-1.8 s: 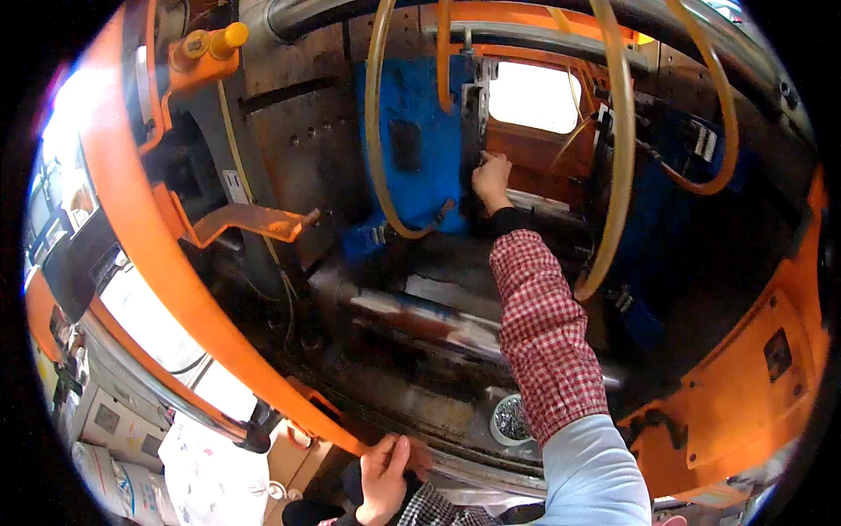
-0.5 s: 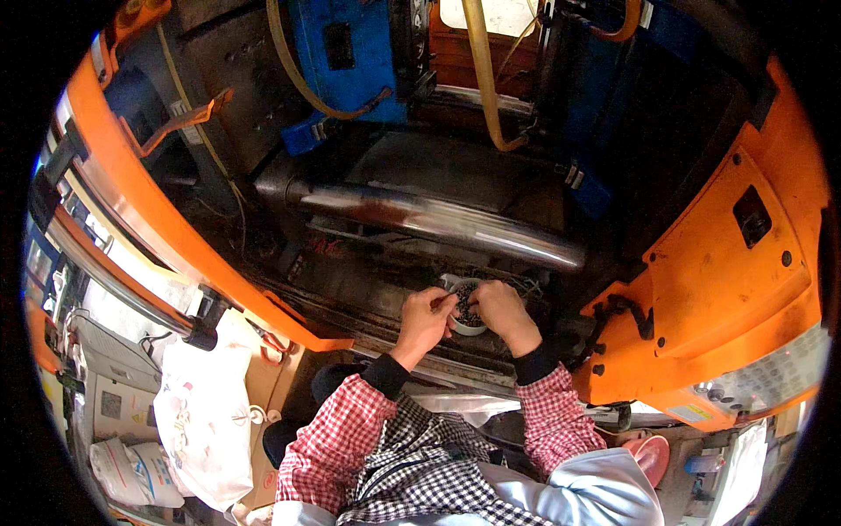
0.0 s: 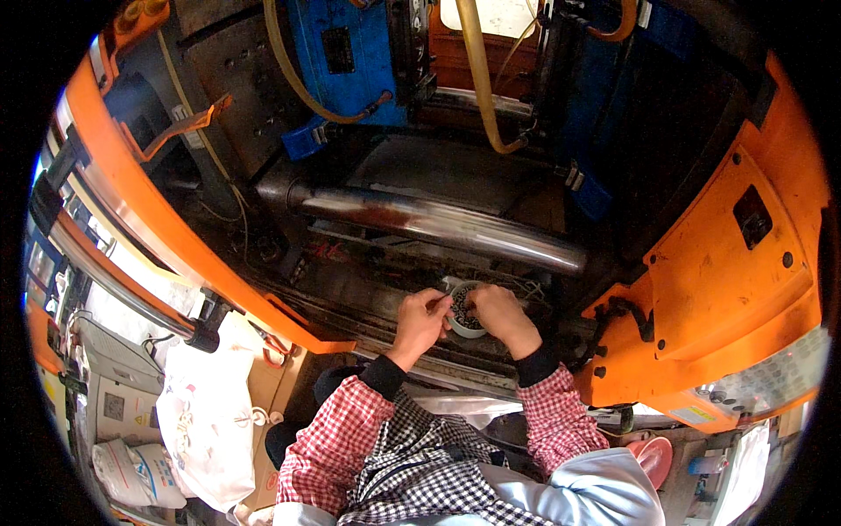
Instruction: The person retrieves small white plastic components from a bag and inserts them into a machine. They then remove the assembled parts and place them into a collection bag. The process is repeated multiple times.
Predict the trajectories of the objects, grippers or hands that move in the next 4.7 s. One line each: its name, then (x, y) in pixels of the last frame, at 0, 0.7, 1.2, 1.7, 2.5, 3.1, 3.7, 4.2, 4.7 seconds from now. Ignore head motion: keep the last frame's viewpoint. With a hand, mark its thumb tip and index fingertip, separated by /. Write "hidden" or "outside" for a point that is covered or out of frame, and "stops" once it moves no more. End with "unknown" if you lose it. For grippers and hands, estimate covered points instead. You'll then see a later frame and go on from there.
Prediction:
orange sliding machine door: (151, 237) (151, 237) (151, 237) (151, 237) (151, 237) (151, 237) (151, 237) (151, 237) (135, 153)
left hand: (449, 299)/(450, 306) (402, 295)/(408, 297) (361, 366)/(366, 365) unknown
right hand: (478, 309)/(474, 302) (437, 121)/(436, 119) (426, 29)/(432, 30) (420, 28)/(424, 28) (422, 42)/(419, 33) (444, 11)/(448, 7) (422, 7)/outside (419, 20)/(433, 9) (423, 57)/(446, 30)

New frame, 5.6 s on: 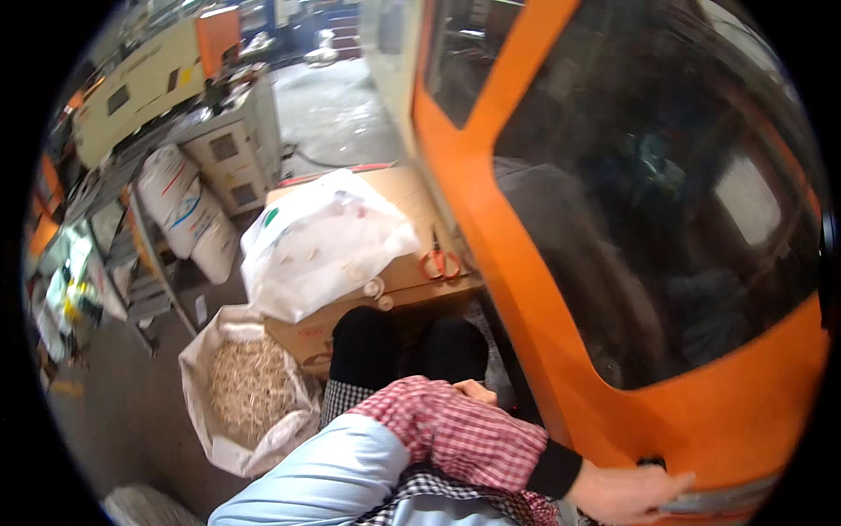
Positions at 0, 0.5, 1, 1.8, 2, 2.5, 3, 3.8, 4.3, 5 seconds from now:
orange sliding machine door: (644, 263) (601, 265) (521, 198) stops
white plastic sprue with round parts: (376, 289) (376, 289) (369, 274) (313, 354) (316, 340) (343, 373) (301, 333) (329, 364) (306, 344) (308, 330)
left hand: (657, 522)/(673, 498) outside/(691, 518) (380, 347)/(384, 347) (324, 346)/(326, 342) (324, 348)/(325, 345) (325, 367)/(324, 351) (317, 346)/(316, 341) (312, 367)/(311, 346) (308, 357)/(306, 351) (308, 348)/(309, 343)
right hand: (454, 396)/(459, 390) (437, 346)/(443, 341) (374, 266)/(376, 264) (364, 371)/(357, 345) (358, 367)/(353, 340) (346, 309)/(344, 325) (318, 346)/(313, 336) (322, 334)/(330, 350) (320, 329)/(327, 347) (297, 308)/(287, 300)

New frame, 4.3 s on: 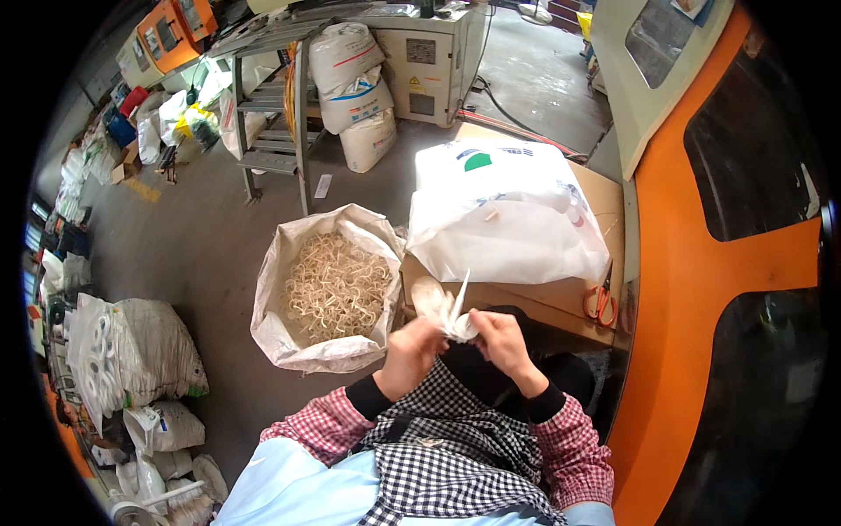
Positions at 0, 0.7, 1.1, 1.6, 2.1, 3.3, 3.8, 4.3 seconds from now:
white plastic sprue with round parts: (449, 320) (470, 318) (463, 327) (438, 329) (436, 293) (448, 342) (447, 376) hidden
left hand: (446, 337)/(446, 329) (452, 329)/(455, 324) (434, 326)/(441, 319) (424, 316)/(444, 327) (436, 302)/(441, 309) (444, 347)/(447, 343) (436, 377)/(442, 366) (301, 298)/(285, 294)
right hand: (473, 313)/(466, 332) (475, 293)/(466, 274) (478, 335)/(478, 302) (469, 347)/(466, 316) (516, 207)/(491, 228) (465, 349)/(456, 355) (511, 254)/(493, 269) (545, 314)/(534, 306)

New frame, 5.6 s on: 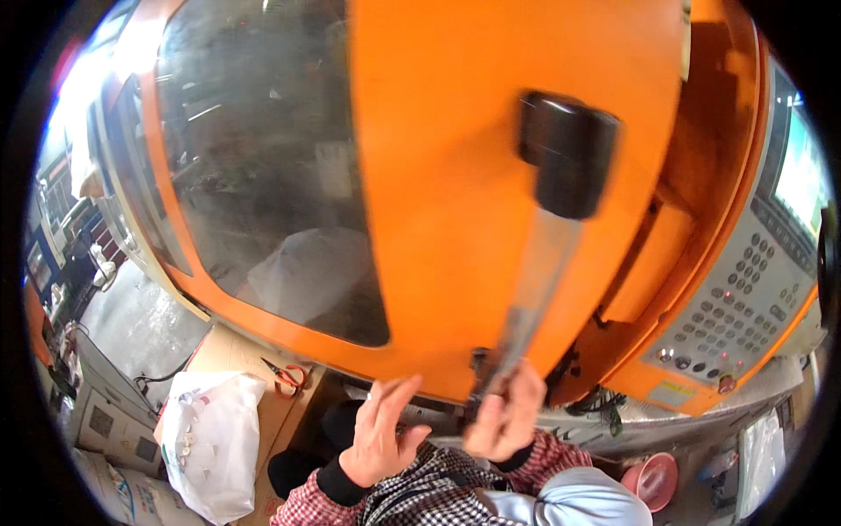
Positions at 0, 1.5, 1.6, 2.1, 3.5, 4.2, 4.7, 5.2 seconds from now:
orange sliding machine door: (381, 197) (208, 183) stops
white plastic sprue with round parts: hidden hidden hidden hidden hidden (453, 142) (453, 142) (418, 133)
handful of small metal pins: hidden (461, 336) (449, 356) (434, 357) hidden (349, 437) hidden hidden
left hand: (414, 421)/(412, 382) (422, 347)/(433, 347) (430, 336)/(453, 340) (413, 335)/(443, 339) (365, 429)/(372, 429) (343, 426)/(347, 425) (341, 434)/(345, 436) (342, 447)/(347, 448)
right hand: (492, 402)/(521, 364) (465, 338)/(462, 330) (459, 344)/(452, 336) (471, 349)/(465, 341) (370, 437)/(368, 433) (444, 214)/(434, 220) (465, 128)/(462, 129) (456, 127)/(452, 127)

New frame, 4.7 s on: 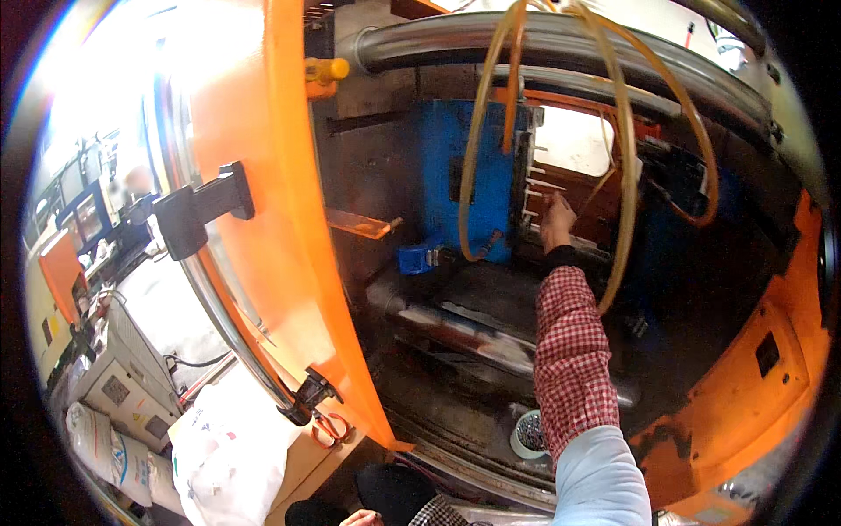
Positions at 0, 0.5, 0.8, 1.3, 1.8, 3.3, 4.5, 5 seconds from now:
white plastic sprue with round parts: (537, 192) (539, 200) (532, 195) (346, 483) hidden hidden (288, 492) (288, 492)
handful of small metal pins: hidden hidden hidden hidden hidden (442, 464) (440, 406) hidden
left hand: (377, 509)/(381, 511) (374, 520)/(379, 521) outside outside (300, 523)/(305, 522) (442, 436)/(456, 439) (433, 378)/(458, 389) (435, 408)/(459, 418)
right hand: (568, 191)/(564, 191) (559, 187)/(554, 187) (556, 192)/(554, 193) (385, 473)/(380, 469) (297, 505)/(294, 501) (520, 212)/(523, 213) (456, 389)/(454, 385) (529, 196)/(532, 198)

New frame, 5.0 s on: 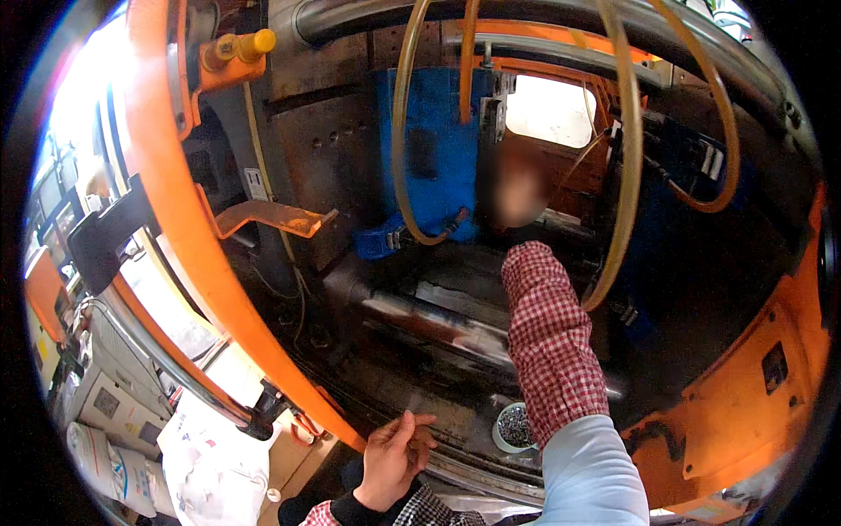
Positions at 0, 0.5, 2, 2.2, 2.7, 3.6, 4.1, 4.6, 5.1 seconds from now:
left hand: (405, 411)/(432, 419) (407, 415)/(431, 423) (410, 433)/(425, 439) (416, 436)/(431, 440) (413, 435)/(428, 440) (384, 425)/(419, 463) (228, 428)/(182, 393) (219, 393)/(213, 374) (222, 392)/(220, 382)
right hand: (506, 169)/(510, 171) (495, 169)/(499, 166) (507, 141)/(511, 141) (502, 143)/(506, 143) (501, 146)/(505, 140) (409, 451)/(403, 436) (514, 181)/(514, 182) (508, 120)/(509, 121) (503, 117)/(508, 117)

